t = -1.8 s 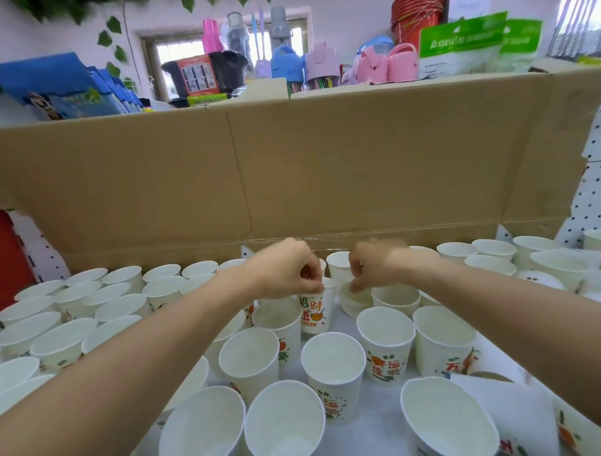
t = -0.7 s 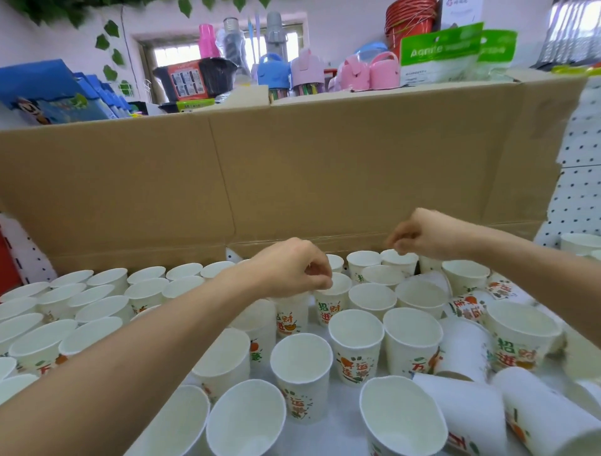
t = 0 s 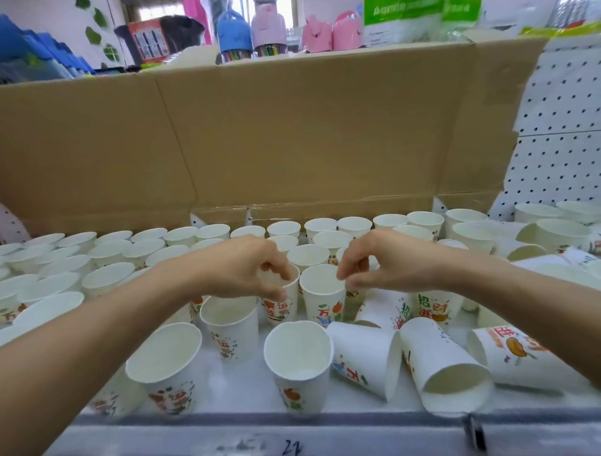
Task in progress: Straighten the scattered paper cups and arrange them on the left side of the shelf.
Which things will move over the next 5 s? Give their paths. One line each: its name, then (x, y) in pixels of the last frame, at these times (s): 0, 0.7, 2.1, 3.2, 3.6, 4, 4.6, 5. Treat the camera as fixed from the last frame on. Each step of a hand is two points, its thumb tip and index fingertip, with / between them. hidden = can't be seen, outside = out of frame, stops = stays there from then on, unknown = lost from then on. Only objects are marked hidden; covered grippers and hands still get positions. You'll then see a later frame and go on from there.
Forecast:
printed paper cup: (299, 365) (271, 360) (256, 373) (256, 373) hidden hidden hidden hidden
printed paper cup: (364, 357) (354, 352) (313, 352) stops
printed paper cup: (443, 367) (443, 367) (463, 352) (465, 360) (470, 367) (445, 346) (435, 344) (435, 344)
printed paper cup: (526, 355) (526, 355) (526, 355) (539, 358) (539, 346) (554, 348) (574, 343) (574, 343)
left hand: (290, 295)/(294, 279) (308, 364)/(301, 315) (407, 300)/(405, 270) (403, 328)/(379, 314) (532, 402)/(503, 335) (478, 362)/(468, 343) (421, 243)/(424, 238) (413, 252)/(423, 250)
right hand: (344, 283)/(339, 282) (342, 308)/(340, 316) (446, 307)/(413, 313) (558, 326)/outside (555, 321)/(592, 348) outside (484, 294)/(532, 293) (489, 243)/(515, 266)

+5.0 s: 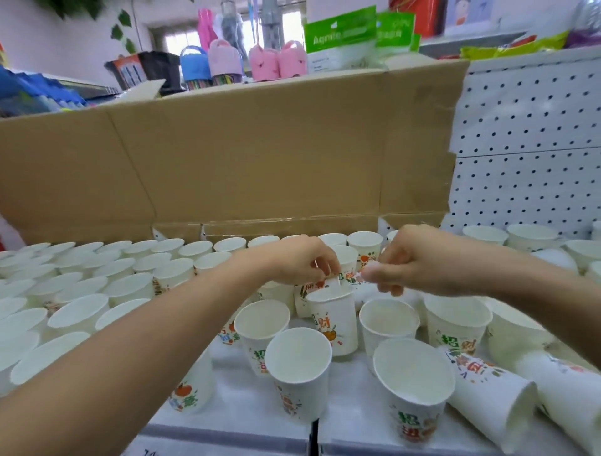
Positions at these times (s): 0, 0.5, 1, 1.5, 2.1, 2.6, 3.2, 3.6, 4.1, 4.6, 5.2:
printed paper cup: hidden hidden hidden (296, 271) (301, 273) (305, 259) (300, 270) (303, 270) (306, 266) hidden hidden
left hand: (322, 274)/(338, 273) (329, 295)/(349, 279) (318, 281)/(321, 277) (305, 248)/(308, 251) (317, 274)/(331, 234) (317, 274)/(322, 229) (297, 263)/(301, 258) (290, 265)/(299, 267) (300, 266)/(303, 265) (321, 270)/(329, 264) (412, 282)/(435, 287)
right hand: (354, 272)/(386, 296) (371, 262)/(364, 266) (379, 267)/(395, 252) (381, 273)/(379, 275) (354, 258)/(349, 253) (337, 257)/(333, 248) (340, 263)/(338, 259) (342, 255)/(343, 259) (339, 257)/(341, 262) (373, 264)/(363, 262) (469, 288)/(463, 286)

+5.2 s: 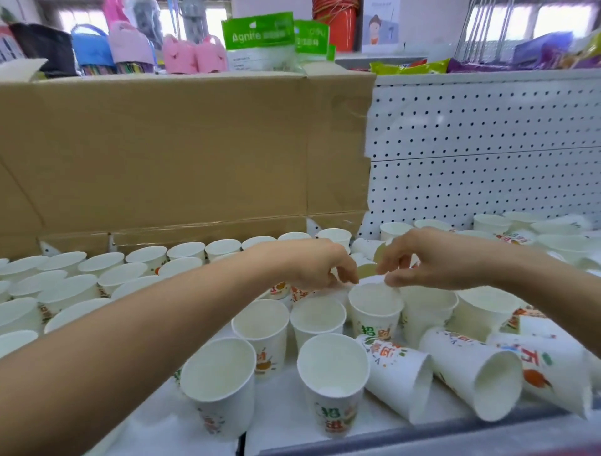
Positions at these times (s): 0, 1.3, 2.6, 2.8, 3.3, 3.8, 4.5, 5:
printed paper cup: hidden (368, 270) (368, 270) (366, 267) (356, 260) (347, 263) (340, 261) hidden
printed paper cup: hidden (332, 261) (332, 261) (334, 261) (312, 261) hidden hidden hidden
printed paper cup: hidden (392, 261) hidden hidden hidden (375, 255) (366, 250) (375, 243)
left hand: (335, 278)/(357, 281) (254, 278)/(262, 278) (343, 255)/(343, 246) (334, 265)/(335, 256) (312, 268)/(312, 265) (338, 265)/(343, 255) (346, 247)/(347, 242) (368, 260)/(387, 263)
right hand: (382, 280)/(378, 278) (433, 370)/(411, 353) (391, 251)/(393, 257) (367, 268)/(375, 260) (365, 241)/(376, 242) (360, 237)/(354, 238) (363, 224)/(357, 229) (407, 267)/(392, 267)

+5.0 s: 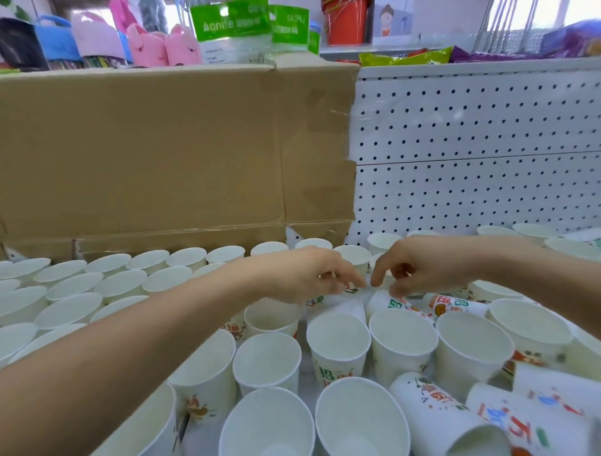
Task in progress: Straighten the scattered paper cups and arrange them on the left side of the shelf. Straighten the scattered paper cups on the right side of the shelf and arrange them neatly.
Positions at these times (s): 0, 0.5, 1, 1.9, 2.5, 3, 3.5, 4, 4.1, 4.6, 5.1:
printed paper cup: (446, 418) (446, 418) (446, 418) (454, 448) (422, 418) (460, 445) (455, 440) (451, 434) stops
printed paper cup: (531, 425) (531, 425) (531, 425) (531, 425) (519, 400) (543, 433) (552, 424) (525, 414) stops
printed paper cup: (559, 393) (559, 393) (559, 393) (559, 393) (559, 393) (559, 393) (568, 390) (586, 401) (582, 395) hidden hidden
left hand: (339, 282)/(363, 286) (348, 291)/(353, 294) (356, 305)/(346, 294) outside/(478, 393) (453, 366)/(440, 354) (477, 455)/(472, 428) outside/(595, 363) outside/(577, 305) outside outside outside
right hand: (385, 292)/(368, 291) (393, 286)/(395, 289) (397, 301)/(406, 303) outside/(547, 342) (595, 432)/outside (588, 390)/(554, 383) outside outside outside outside outside

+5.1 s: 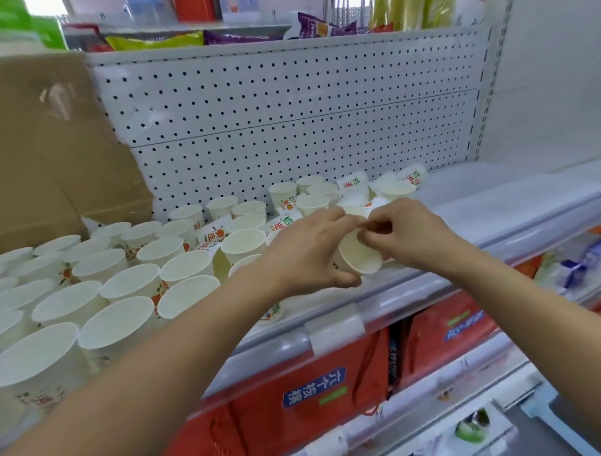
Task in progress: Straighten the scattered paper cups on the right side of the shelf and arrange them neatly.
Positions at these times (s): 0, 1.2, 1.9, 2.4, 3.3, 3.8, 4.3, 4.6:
printed paper cup: (357, 254) (340, 255) (340, 259) stops
printed paper cup: hidden (359, 241) (362, 246) (365, 250) (388, 254) stops
printed paper cup: (427, 239) (427, 239) (435, 236) (453, 210) hidden hidden hidden hidden
printed paper cup: hidden hidden hidden hidden (220, 224) (225, 223) (225, 212) (220, 211)
left hand: (359, 277)/(370, 214) (377, 249)/(340, 215) (384, 238)/(383, 236) (385, 242)/(385, 242) (210, 210)/(216, 204) (232, 239)/(232, 209) (238, 226)/(235, 196) (223, 223)/(218, 192)
right hand: (361, 233)/(376, 245) (380, 237)/(386, 234) (428, 250)/(406, 207) (442, 214)/(425, 192) (299, 179)/(290, 173) (266, 213)/(238, 206) (260, 190)/(256, 195) (269, 177)/(267, 182)

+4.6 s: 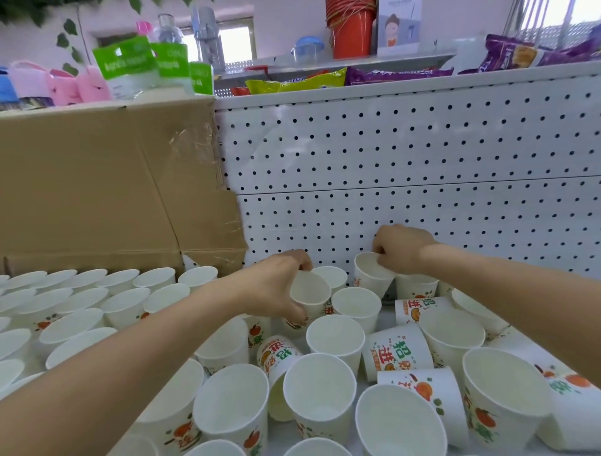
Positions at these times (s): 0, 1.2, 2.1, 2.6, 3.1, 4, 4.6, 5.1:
printed paper cup: (373, 274) (322, 283) (322, 283) (322, 283) (322, 283) hidden hidden hidden
printed paper cup: (278, 371) (278, 371) (283, 387) (279, 368) (280, 359) hidden hidden hidden
printed paper cup: (396, 350) (396, 350) (396, 350) (396, 350) (396, 350) (396, 350) (396, 345) (406, 340)
left hand: (307, 314)/(314, 266) (305, 314)/(298, 297) (300, 377)/(289, 352) (288, 358)/(285, 336) (283, 324)/(285, 323) (423, 336)/(433, 327) (419, 341)/(453, 324) (404, 338)/(424, 332)
right hand: (387, 253)/(382, 259) (366, 269)/(348, 265) (327, 414)/(338, 409) (346, 348)/(343, 348) (382, 328)/(375, 329) (459, 356)/(443, 348) (462, 359)/(521, 378) (429, 369)/(493, 385)

